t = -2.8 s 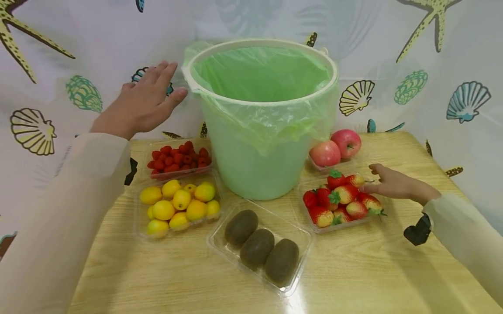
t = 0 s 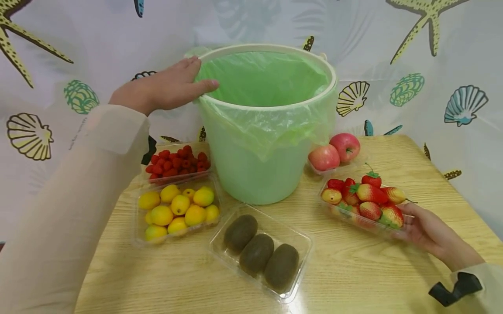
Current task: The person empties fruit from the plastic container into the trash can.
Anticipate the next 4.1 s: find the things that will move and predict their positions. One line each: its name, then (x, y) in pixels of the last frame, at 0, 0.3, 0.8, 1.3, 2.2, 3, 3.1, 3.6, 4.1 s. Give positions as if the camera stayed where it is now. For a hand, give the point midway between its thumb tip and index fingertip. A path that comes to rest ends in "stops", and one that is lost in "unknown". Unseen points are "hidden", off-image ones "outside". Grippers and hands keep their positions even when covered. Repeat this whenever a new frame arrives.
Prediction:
clear plastic strawberry container: (365, 208) (371, 197) (376, 184) (372, 169) hidden (387, 106) (389, 102) (398, 81) (400, 64)
pile of strawberries: (365, 200) (371, 189) (376, 176) (373, 161) hidden (389, 99) (392, 96) (399, 75) (402, 58)
right hand: (370, 201) (375, 191) (380, 179) (375, 166) unknown

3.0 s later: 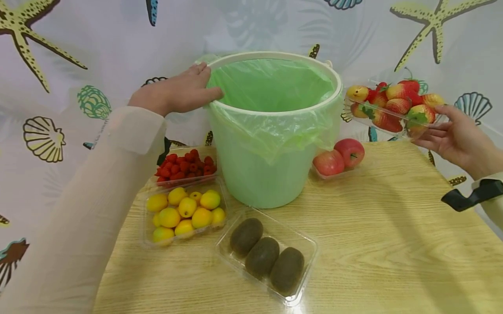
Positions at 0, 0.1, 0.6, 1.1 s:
clear plastic strawberry container: (391, 112) (393, 108) (403, 88) (404, 71)
pile of strawberries: (394, 105) (396, 102) (404, 82) (406, 65)
right hand: (396, 112) (398, 109) (406, 92) (415, 77)

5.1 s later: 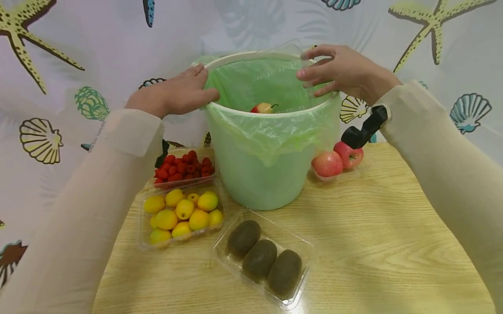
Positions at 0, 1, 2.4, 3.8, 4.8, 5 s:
clear plastic strawberry container: (277, 83) (277, 82) (282, 66) (365, 68) (406, 103) (406, 120)
right hand: (281, 76) (284, 75) (302, 64) (373, 61) (421, 96) (416, 109)

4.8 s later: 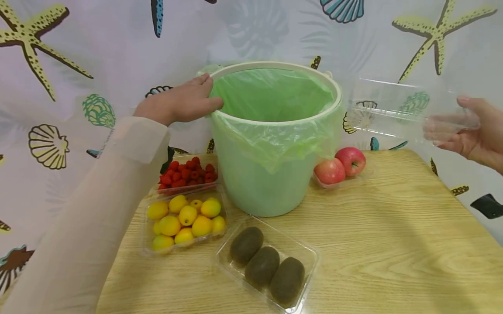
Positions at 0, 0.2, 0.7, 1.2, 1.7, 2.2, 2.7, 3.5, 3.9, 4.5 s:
clear plastic strawberry container: (409, 111) (409, 128) (399, 171) (376, 200) (354, 216) (346, 222) (326, 208) stops
right hand: (424, 105) (420, 117) (402, 164) (374, 190) (355, 203) (349, 208) (333, 189) (338, 158) (335, 154) (337, 163)

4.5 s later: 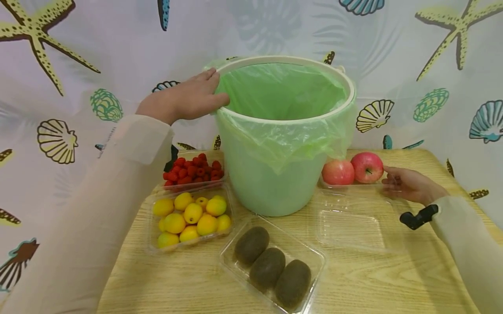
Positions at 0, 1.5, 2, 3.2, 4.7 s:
clear plastic apple container: (354, 180) (359, 186) (361, 186) (380, 168) hidden
light red apple: (338, 173) (339, 175) (341, 173) (358, 152) hidden
deep pink-red apple: (367, 168) (372, 172) (375, 174) (396, 157) hidden
right hand: (357, 170) (362, 176) (363, 179) (379, 162) unknown

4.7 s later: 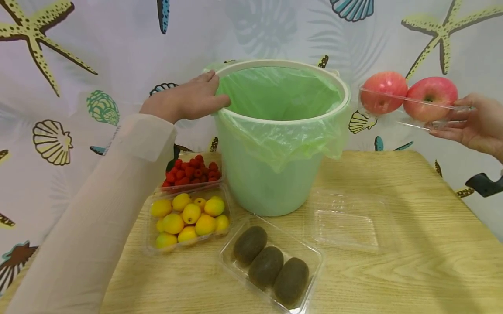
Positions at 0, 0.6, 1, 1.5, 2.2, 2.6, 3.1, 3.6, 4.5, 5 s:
clear plastic apple container: hidden (428, 94) (413, 79) (369, 75) (321, 84) (310, 91) (289, 97) (280, 103) (277, 100) (279, 97)
light red apple: hidden (396, 77) (380, 62) (338, 59) (292, 75) (282, 88) (264, 110) hidden hidden hidden
deep pink-red apple: hidden (452, 85) (437, 69) (394, 62) (343, 65) (328, 66) (299, 80) (283, 105) hidden hidden

